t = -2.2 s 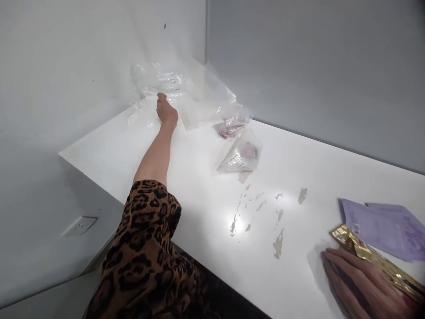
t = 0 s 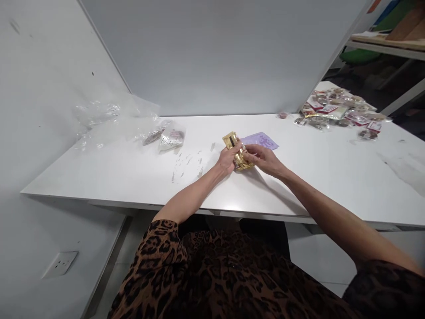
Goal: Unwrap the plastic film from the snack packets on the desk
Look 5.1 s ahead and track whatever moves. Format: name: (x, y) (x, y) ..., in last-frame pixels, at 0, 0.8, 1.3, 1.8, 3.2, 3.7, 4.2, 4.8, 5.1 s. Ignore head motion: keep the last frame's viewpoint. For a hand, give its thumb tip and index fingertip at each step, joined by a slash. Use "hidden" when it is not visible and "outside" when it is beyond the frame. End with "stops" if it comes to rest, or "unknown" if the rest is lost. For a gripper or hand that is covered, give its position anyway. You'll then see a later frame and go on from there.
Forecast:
gold foil snack packets: (238, 151) (229, 149) (229, 148) (229, 149) (248, 153) (336, 148) (310, 109) hidden hidden
purple pouches: (260, 141) (259, 140) (268, 149) (282, 153) hidden hidden hidden hidden hidden
left hand: (245, 139)/(239, 142) (235, 137)/(229, 140) (235, 138)/(229, 140) (235, 138)/(229, 141) (250, 144)/(254, 146) (249, 143)/(251, 150) (250, 145)/(252, 151) (233, 142)/(234, 138) (178, 139)/(168, 132)

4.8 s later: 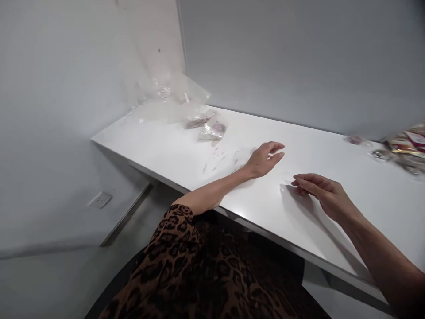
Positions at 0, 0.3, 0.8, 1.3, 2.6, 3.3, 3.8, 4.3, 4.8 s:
clear plastic film with black marks: (212, 131) (212, 133) (272, 151) (285, 155) (307, 167) (302, 177) (299, 177) (296, 176) (307, 178)
brown snack packet: hidden hidden hidden hidden (291, 164) (283, 154) (283, 154) (276, 153) (278, 161)
round pink snack packet: hidden hidden hidden hidden hidden hidden (303, 152) (284, 150) (289, 156)
red and white snack packet: hidden hidden hidden hidden (267, 159) (250, 166) (251, 166) (251, 166) (261, 166)
left hand: (283, 152)/(284, 149) (219, 131)/(212, 122) (262, 159)/(264, 160) (280, 131)/(283, 144) (276, 141)/(276, 148) (255, 161)/(260, 147) unknown
right hand: (298, 180)/(295, 179) (266, 178)/(263, 178) (275, 155)/(275, 156) (297, 150)/(295, 149) (339, 147)/(334, 145) (290, 155)/(294, 146) (288, 152)/(294, 153) (272, 154)/(277, 154) (279, 157)/(298, 154)

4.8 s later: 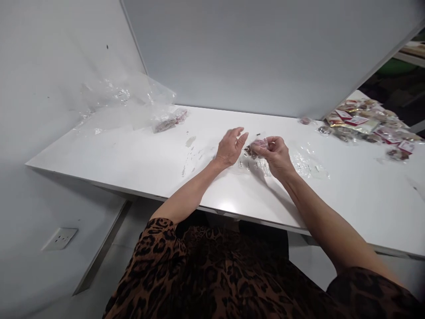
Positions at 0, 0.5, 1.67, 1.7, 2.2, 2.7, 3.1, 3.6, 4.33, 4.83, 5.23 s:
clear plastic film with black marks: (279, 165) (279, 165) (279, 165) (279, 165) (265, 160) (250, 154) (190, 153) (98, 135) (107, 149) stops
red and white snack packet: (239, 159) (250, 156) hidden hidden hidden hidden hidden hidden hidden hidden hidden
large clear plastic film: (166, 124) (166, 124) (166, 124) (166, 124) (166, 124) (166, 124) (166, 124) (166, 124) (199, 135) (263, 169) (249, 160)
left hand: (246, 134)/(244, 128) (253, 141)/(252, 137) (253, 146)/(251, 142) (254, 147)/(252, 142) (249, 152)/(237, 146) (261, 157)/(251, 143) (184, 151)/(188, 135) (135, 135)/(122, 131) (216, 139)/(217, 142) (255, 164)/(246, 145) unknown
right hand: (253, 147)/(268, 142) (258, 142)/(254, 142) (343, 119)/(345, 122) (343, 119)/(345, 122) (289, 169)/(296, 162) (239, 173)/(241, 171) (239, 170)/(237, 166) (239, 168)/(237, 167) (246, 156)/(244, 157) (266, 145)/(269, 146) (266, 141)/(268, 145)

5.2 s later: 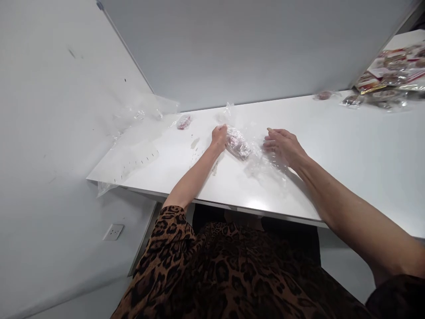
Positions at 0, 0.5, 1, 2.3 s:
large clear plastic film: (251, 152) (266, 146) (283, 134) (324, 130)
square brown snack packet: hidden (260, 146) (251, 137) (250, 150)
right hand: (265, 130)/(269, 133) (264, 128)/(274, 133) (288, 102)/(286, 106) (340, 85)/(340, 96)

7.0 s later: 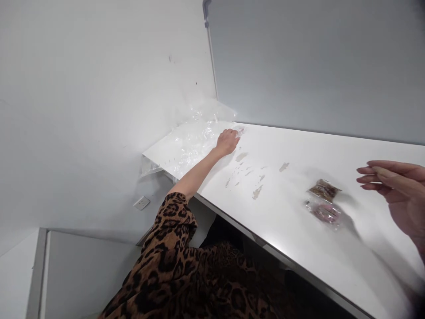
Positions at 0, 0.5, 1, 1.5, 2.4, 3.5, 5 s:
small clear plastic film: (238, 132) (241, 133) (295, 159) (306, 173) (292, 158) (293, 158) (313, 169)
red and white labelled snack packet: (238, 132) (241, 133) (299, 155) (304, 178) (298, 171) (282, 184) (293, 185)
left hand: (237, 137)/(236, 134) (240, 137)/(237, 129) (296, 161)/(285, 152) (302, 169)/(310, 170) (270, 156)/(285, 160) (256, 158)/(265, 158) (289, 169)/(281, 164)

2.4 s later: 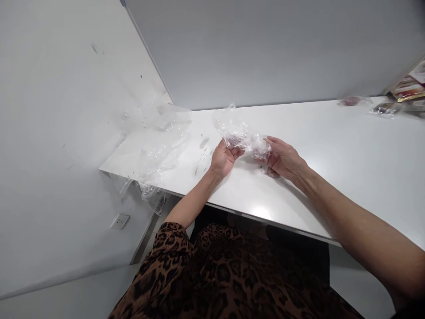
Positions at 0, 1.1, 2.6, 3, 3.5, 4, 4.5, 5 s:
small clear plastic film: (240, 135) (242, 134) (261, 139) (239, 150) (233, 152) (234, 154) (228, 157) (224, 159)
red and white labelled snack packet: (249, 144) (242, 159) (251, 157) (244, 157) (240, 162) (243, 172) (241, 173) (305, 177)
left hand: (225, 137)/(237, 137) (215, 142)/(222, 141) (245, 145)/(239, 143) (233, 139)/(228, 144) (220, 135)/(217, 143) (212, 128)/(214, 138) (204, 140)/(208, 147) (196, 143)/(198, 148)
right hand: (262, 140)/(262, 140) (273, 129)/(272, 141) (291, 120)/(293, 132) (277, 133)/(278, 125) (259, 151)/(259, 155) (250, 176)/(247, 175) (234, 182)/(231, 171) (291, 180)/(286, 175)

